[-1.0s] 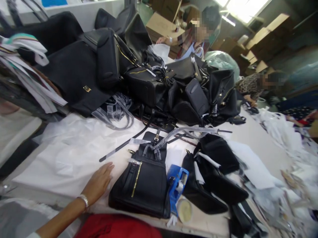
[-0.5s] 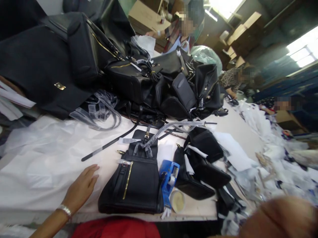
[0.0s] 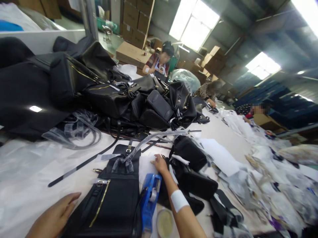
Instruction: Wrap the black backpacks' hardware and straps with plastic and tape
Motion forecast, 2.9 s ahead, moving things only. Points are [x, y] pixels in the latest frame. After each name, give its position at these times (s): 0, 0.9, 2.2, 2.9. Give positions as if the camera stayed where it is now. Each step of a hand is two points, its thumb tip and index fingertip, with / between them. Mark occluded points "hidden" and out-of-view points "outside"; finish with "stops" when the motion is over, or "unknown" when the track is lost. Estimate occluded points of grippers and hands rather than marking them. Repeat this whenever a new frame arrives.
white wrapping sheet: [149, 165] [132, 152] [93, 194] [75, 204]
black backpack strap with buckle: hidden hidden [84, 203] [62, 212]
left hand: [78, 201]/[82, 196] [131, 148]/[128, 151] [78, 207]/[90, 194] [52, 206]/[73, 193]
right hand: [153, 162]/[155, 157] [158, 160]/[158, 154] [84, 205]/[86, 192] [69, 208]/[72, 193]

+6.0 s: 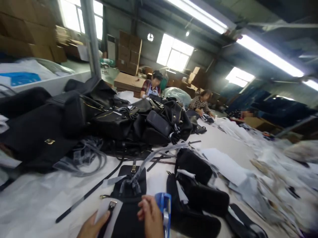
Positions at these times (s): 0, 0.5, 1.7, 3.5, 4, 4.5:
white wrapping sheet: [107, 217] [100, 221] [100, 217] hidden hidden [117, 221]
black backpack strap with buckle: [107, 219] [100, 226] [104, 215] hidden hidden hidden
right hand: [147, 200]/[144, 198] [109, 219]/[107, 209] [109, 204]/[105, 209] unknown

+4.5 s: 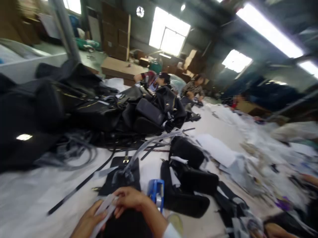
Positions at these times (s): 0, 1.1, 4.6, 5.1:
white wrapping sheet: [103, 213] [103, 213] hidden [99, 224]
left hand: [111, 208]/[110, 205] [108, 206]/[108, 212] unknown

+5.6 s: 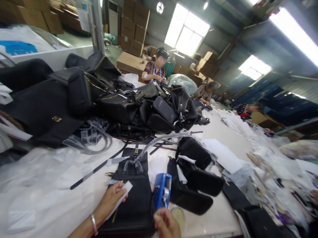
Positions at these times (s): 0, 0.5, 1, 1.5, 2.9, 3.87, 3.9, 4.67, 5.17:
white wrapping sheet: [121, 196] [120, 197] [118, 198] [114, 196] [117, 196] [117, 195] [117, 195] [117, 197] [119, 194]
left hand: [129, 187]/[128, 190] [128, 187]/[128, 189] [126, 181]/[126, 185] [124, 179]/[125, 182] [119, 191]/[123, 193] [127, 194]/[122, 198] [127, 194]/[123, 198] [124, 191]/[122, 198] [124, 190]/[122, 198]
right hand: [152, 212]/[152, 216] [132, 190]/[130, 192] [129, 185]/[131, 181] [129, 179]/[129, 182] [120, 194]/[121, 197] [170, 212]/[168, 218] [169, 212]/[168, 218] [167, 236]/outside [124, 191]/[120, 195]

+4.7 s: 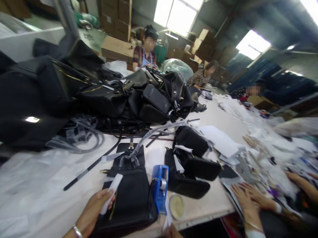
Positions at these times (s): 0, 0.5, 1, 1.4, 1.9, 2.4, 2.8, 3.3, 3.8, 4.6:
white wrapping sheet: [112, 192] [110, 190] [109, 186] [108, 188] [108, 188] [110, 191] [111, 194] stops
white wrapping sheet: hidden hidden [153, 154] [153, 154] [153, 154] [153, 154] [155, 153] [157, 142] [134, 172] [142, 190]
left hand: [116, 188]/[115, 194] [115, 187]/[115, 194] [113, 182]/[114, 191] [112, 181]/[112, 193] [113, 179]/[113, 193] unknown
right hand: [165, 221]/[167, 228] [116, 188]/[111, 192] [116, 185]/[116, 174] [113, 185]/[109, 179] [137, 172]/[133, 163] [160, 148]/[159, 143] [163, 147]/[161, 145] [165, 133]/[163, 134] [149, 159]/[149, 158] unknown

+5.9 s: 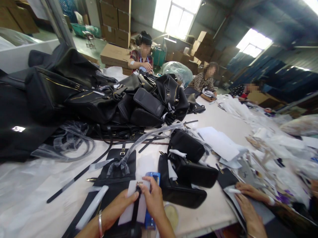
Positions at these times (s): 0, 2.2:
right hand: [144, 184]/[143, 180] [142, 188]/[138, 190]

